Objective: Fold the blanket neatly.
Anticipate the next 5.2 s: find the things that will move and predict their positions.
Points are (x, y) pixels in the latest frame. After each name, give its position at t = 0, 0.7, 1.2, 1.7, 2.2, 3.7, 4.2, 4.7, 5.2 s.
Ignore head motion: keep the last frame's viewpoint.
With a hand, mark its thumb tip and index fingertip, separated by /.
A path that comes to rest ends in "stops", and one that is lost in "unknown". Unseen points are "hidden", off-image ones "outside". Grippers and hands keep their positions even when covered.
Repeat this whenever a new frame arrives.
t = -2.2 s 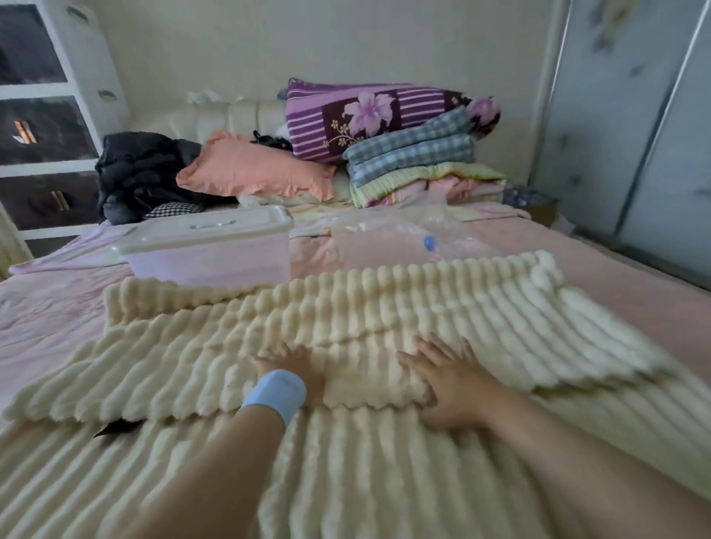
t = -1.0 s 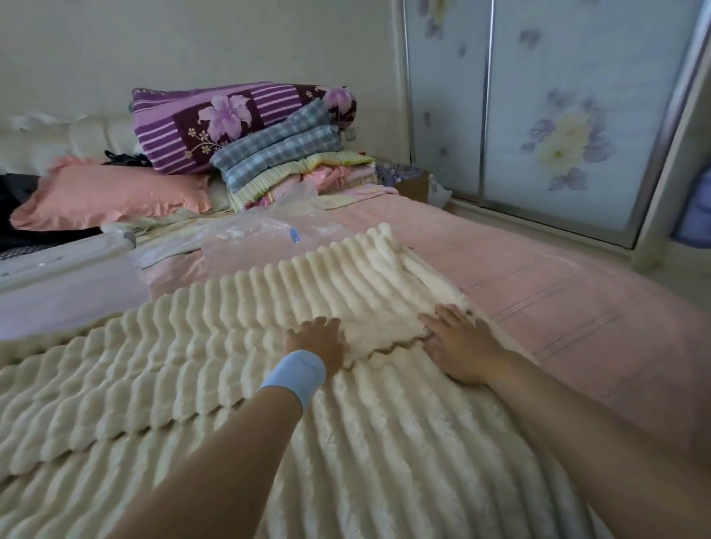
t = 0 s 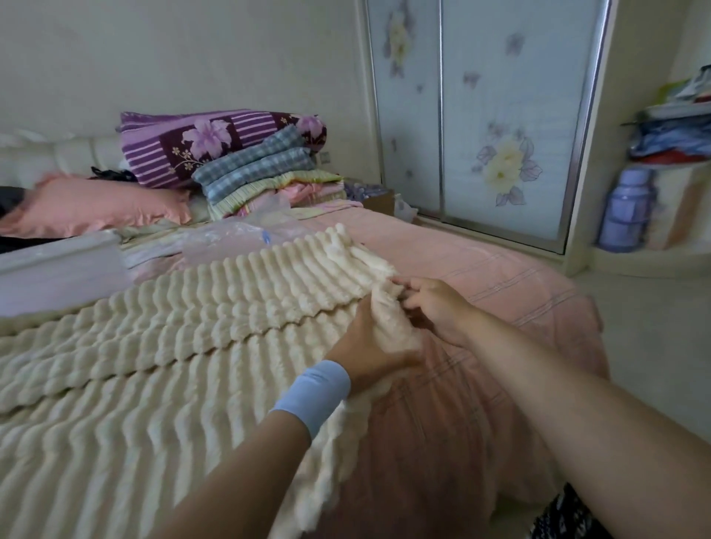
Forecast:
cream ribbed fleece blanket: (194, 372) (155, 362) (179, 292) (191, 315) (165, 322) (236, 325) (225, 312) (212, 343) (136, 362)
left hand: (418, 350)/(389, 300) (276, 364)/(262, 353) (241, 235)/(248, 220) (277, 292)/(267, 293) (242, 350)/(235, 316) (333, 291)/(322, 272) (335, 299)/(331, 280) (237, 323)/(238, 308) (34, 376)/(18, 351)
right hand: (401, 311)/(382, 286) (352, 281)/(349, 276) (312, 260)/(321, 223) (317, 277)/(312, 274) (292, 335)/(278, 297) (367, 284)/(377, 266) (395, 261)/(383, 240) (279, 325)/(284, 316) (128, 332)/(93, 309)

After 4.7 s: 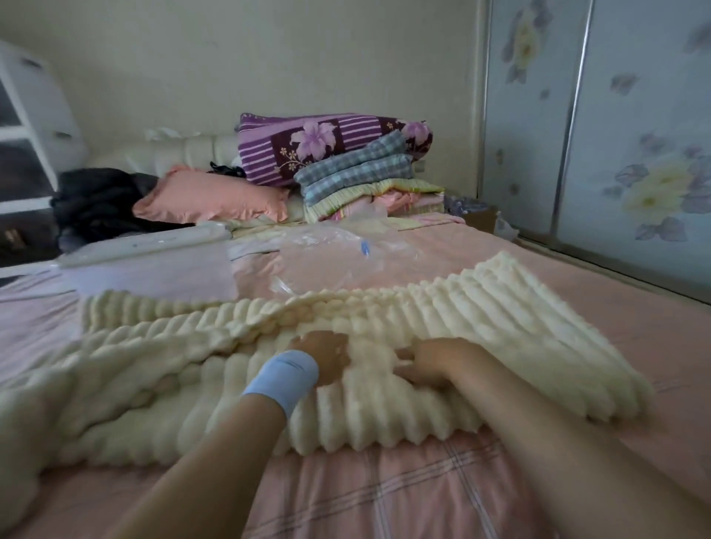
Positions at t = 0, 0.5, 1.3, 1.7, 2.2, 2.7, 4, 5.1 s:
cream ribbed fleece blanket: (317, 372) (238, 377) (255, 362) (235, 356) (206, 362) (205, 418) (301, 369) (223, 399)
left hand: (347, 354)/(347, 334) (145, 374)/(136, 342) (105, 367)/(101, 344) (60, 441)/(99, 376) outside (9, 404)/(47, 366) (409, 348)/(392, 329) (348, 372)/(352, 347)
right hand: (397, 367)/(398, 353) (234, 341)/(206, 310) (182, 354)/(189, 327) (99, 432)/(119, 370) (23, 399)/(14, 388) (111, 393)/(126, 367) (484, 336)/(478, 320) (379, 345)/(383, 306)

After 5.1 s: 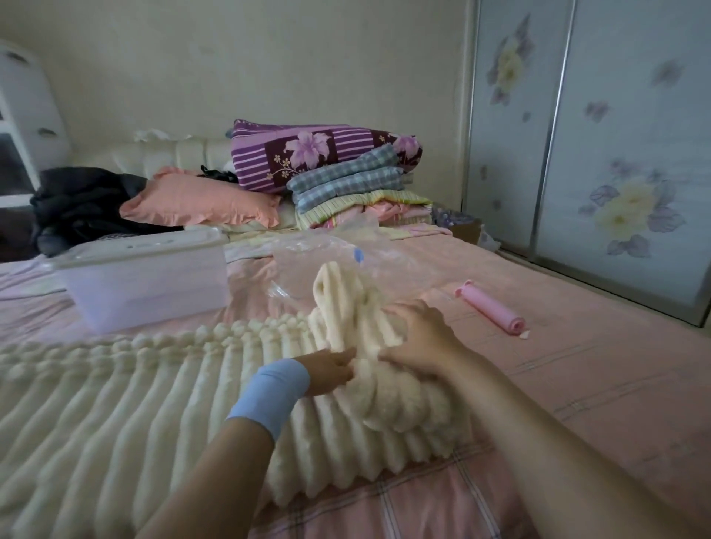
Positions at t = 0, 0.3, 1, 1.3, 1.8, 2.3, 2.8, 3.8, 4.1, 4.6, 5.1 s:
cream ribbed fleece blanket: (228, 400) (231, 409) (227, 400) (232, 405) (264, 394) (254, 392) (209, 402) (198, 417) (253, 395) (267, 395) (217, 411)
left hand: (350, 373)/(353, 350) (386, 372)/(379, 329) (344, 314)/(341, 298) (343, 353)/(322, 336) (424, 352)/(402, 320) (366, 301)/(357, 296) (285, 303)/(286, 306) (342, 347)/(327, 333) (397, 339)/(373, 316) (362, 354)/(370, 330) (261, 359)/(259, 336)
right hand: (380, 347)/(382, 311) (362, 370)/(365, 335) (344, 362)/(337, 311) (371, 340)/(374, 302) (421, 318)/(406, 270) (399, 324)/(406, 295) (351, 327)/(320, 317) (346, 343)/(357, 310) (400, 324)/(406, 289) (412, 325)/(408, 339) (294, 353)/(304, 310)

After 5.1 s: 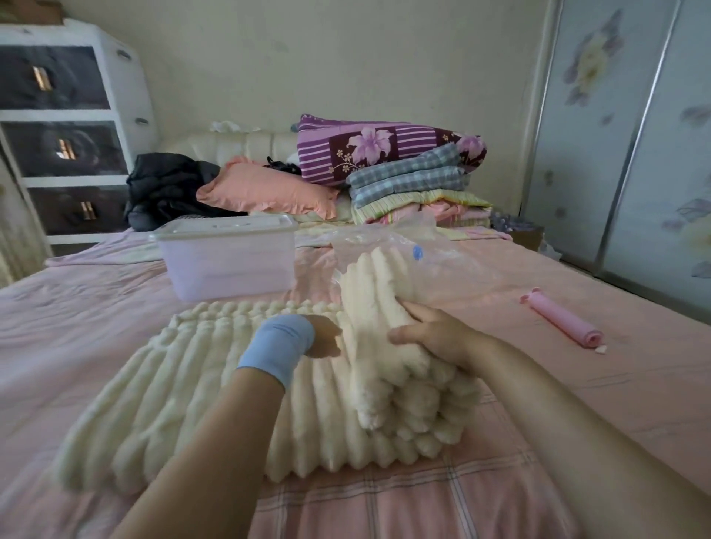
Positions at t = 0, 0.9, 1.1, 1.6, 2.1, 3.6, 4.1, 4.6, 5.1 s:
cream ribbed fleece blanket: (306, 378) (271, 383) (275, 383) (279, 386) (334, 373) (326, 362) (255, 360) (329, 350) (366, 360)
left hand: (343, 337)/(339, 316) (343, 372)/(319, 323) (338, 378)/(309, 316) (328, 368)/(303, 313) (399, 355)/(355, 302) (306, 321)/(305, 316) (265, 325)/(233, 325) (328, 320)/(303, 300) (372, 348)/(337, 328)
right hand: (386, 333)/(387, 296) (332, 333)/(335, 316) (299, 305)/(307, 267) (323, 301)/(323, 286) (386, 311)/(391, 303) (357, 323)/(339, 291) (274, 329)/(285, 301) (338, 305)/(350, 284) (351, 328)/(356, 297)

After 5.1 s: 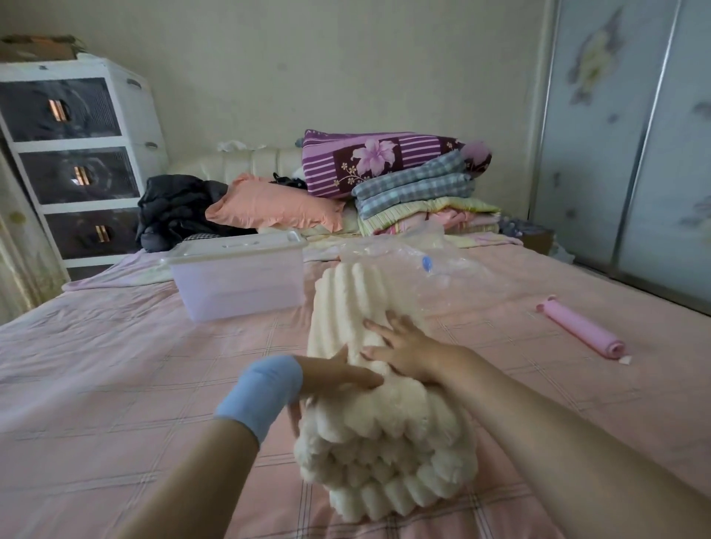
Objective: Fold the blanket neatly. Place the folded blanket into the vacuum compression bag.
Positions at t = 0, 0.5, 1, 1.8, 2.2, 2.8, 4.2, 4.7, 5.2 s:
cream ribbed fleece blanket: (378, 383) (382, 388) (374, 384) (426, 344) (424, 342) (489, 335) (471, 344) stops
clear vacuum bag with blue valve: (417, 264) (417, 264) (417, 264) (417, 264) (417, 264) (417, 264) (417, 264) (417, 264) (398, 247)
left hand: (384, 373)/(346, 350) (389, 327)/(374, 304) (360, 344)/(335, 332) (432, 353)/(450, 333) (390, 324)/(404, 312) (451, 310)/(431, 306) (389, 278)/(378, 267) (343, 312)/(356, 293) (368, 232)/(366, 236)
right hand: (362, 351)/(365, 317) (378, 352)/(381, 325) (355, 410)/(346, 342) (535, 360)/(492, 332) (451, 414)/(436, 329) (573, 361)/(533, 314) (410, 270)/(428, 272) (388, 309)/(387, 291) (431, 240)/(425, 241)

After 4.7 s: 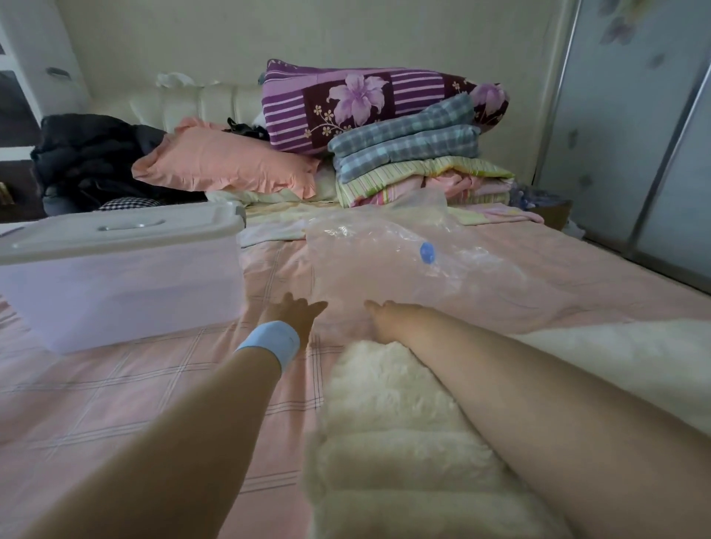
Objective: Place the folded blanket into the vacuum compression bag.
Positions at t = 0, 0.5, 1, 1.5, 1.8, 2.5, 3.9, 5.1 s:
clear vacuum bag with blue valve: (405, 267) (388, 234) (408, 282) (663, 523) (691, 482) hidden outside outside
left hand: (299, 337)/(321, 304) (334, 216)/(331, 223) (282, 354)/(330, 340) unknown
right hand: (370, 337)/(369, 303) (453, 234)/(440, 234) (529, 338)/(506, 333) outside unknown

